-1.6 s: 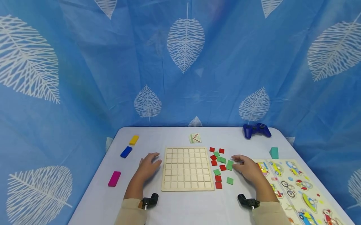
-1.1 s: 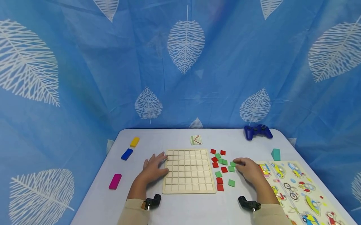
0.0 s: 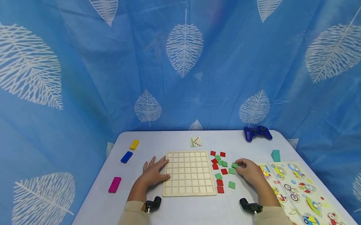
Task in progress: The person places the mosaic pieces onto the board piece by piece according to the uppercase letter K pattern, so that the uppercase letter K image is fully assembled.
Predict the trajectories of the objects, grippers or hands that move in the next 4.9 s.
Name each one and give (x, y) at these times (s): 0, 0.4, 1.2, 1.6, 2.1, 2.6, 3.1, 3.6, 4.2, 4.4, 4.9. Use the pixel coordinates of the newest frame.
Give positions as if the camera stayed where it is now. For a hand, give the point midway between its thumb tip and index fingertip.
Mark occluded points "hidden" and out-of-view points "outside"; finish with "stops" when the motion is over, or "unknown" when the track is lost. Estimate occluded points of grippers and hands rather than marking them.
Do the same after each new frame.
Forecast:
green square mosaic tile: (235, 166) (231, 161) (194, 151) (184, 150) (175, 153) stops
right hand: (237, 167) (234, 163) (196, 152) (185, 151) (176, 154) (177, 154) (177, 155) (177, 154) (189, 151) (198, 151) (216, 155)

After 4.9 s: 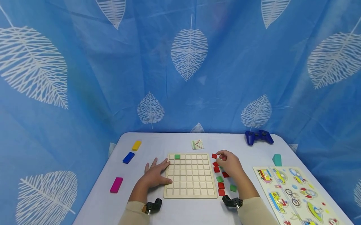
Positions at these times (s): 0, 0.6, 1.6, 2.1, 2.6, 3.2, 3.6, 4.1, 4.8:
green square mosaic tile: (226, 167) (226, 167) (226, 166) (221, 162) (209, 157) (195, 156) (188, 157) (181, 159) (178, 162)
right hand: (218, 158) (228, 168) (226, 168) (221, 163) (208, 157) (194, 157) (187, 159) (180, 161) (177, 163)

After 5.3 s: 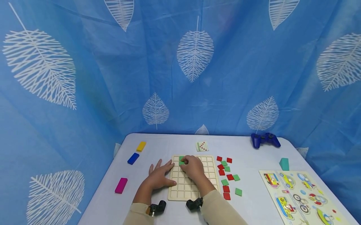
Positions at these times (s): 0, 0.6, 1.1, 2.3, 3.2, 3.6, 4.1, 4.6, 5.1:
green square mosaic tile: (224, 163) (224, 163) (224, 163) (224, 163) (224, 163) (224, 163) (224, 162) (222, 158) (210, 157)
right hand: (182, 164) (182, 165) (188, 165) (226, 164) (226, 165) (225, 165) (226, 165) (223, 161) (212, 159)

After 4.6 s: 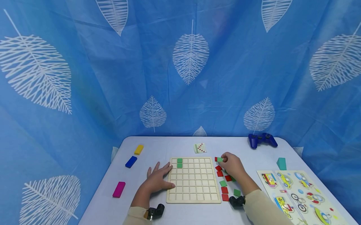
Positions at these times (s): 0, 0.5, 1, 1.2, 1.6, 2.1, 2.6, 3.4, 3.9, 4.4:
green square mosaic tile: (220, 159) (207, 158) (193, 160) (188, 161) (181, 165) (179, 167) stops
right hand: (221, 162) (209, 160) (194, 161) (190, 163) (182, 167) (180, 170) (180, 171) (197, 170) (218, 170) (235, 174)

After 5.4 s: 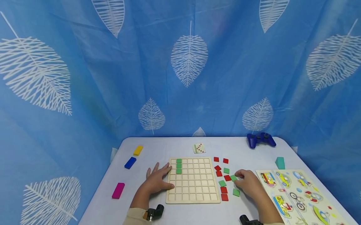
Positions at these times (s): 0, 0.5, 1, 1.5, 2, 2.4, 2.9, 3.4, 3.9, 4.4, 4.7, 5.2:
green square mosaic tile: (234, 178) (234, 178) (233, 175) (214, 173) (194, 174) (184, 175) (179, 178) stops
right hand: (236, 180) (234, 180) (233, 177) (214, 175) (195, 176) (185, 178) (180, 181) (180, 180) (180, 179) (180, 180) (180, 178) (196, 173)

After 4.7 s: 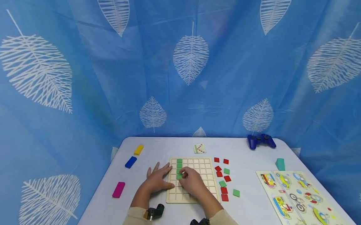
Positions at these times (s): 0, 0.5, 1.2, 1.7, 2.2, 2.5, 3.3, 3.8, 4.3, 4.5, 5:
green square mosaic tile: (227, 171) (227, 171) (227, 171) (227, 171) (227, 171) (227, 171) (227, 171) (223, 168) (212, 167) (207, 168) (192, 174)
right hand: (180, 177) (196, 172) (223, 173) (229, 172) (228, 173) (229, 174) (229, 174) (224, 170) (213, 168) (207, 170) (193, 177)

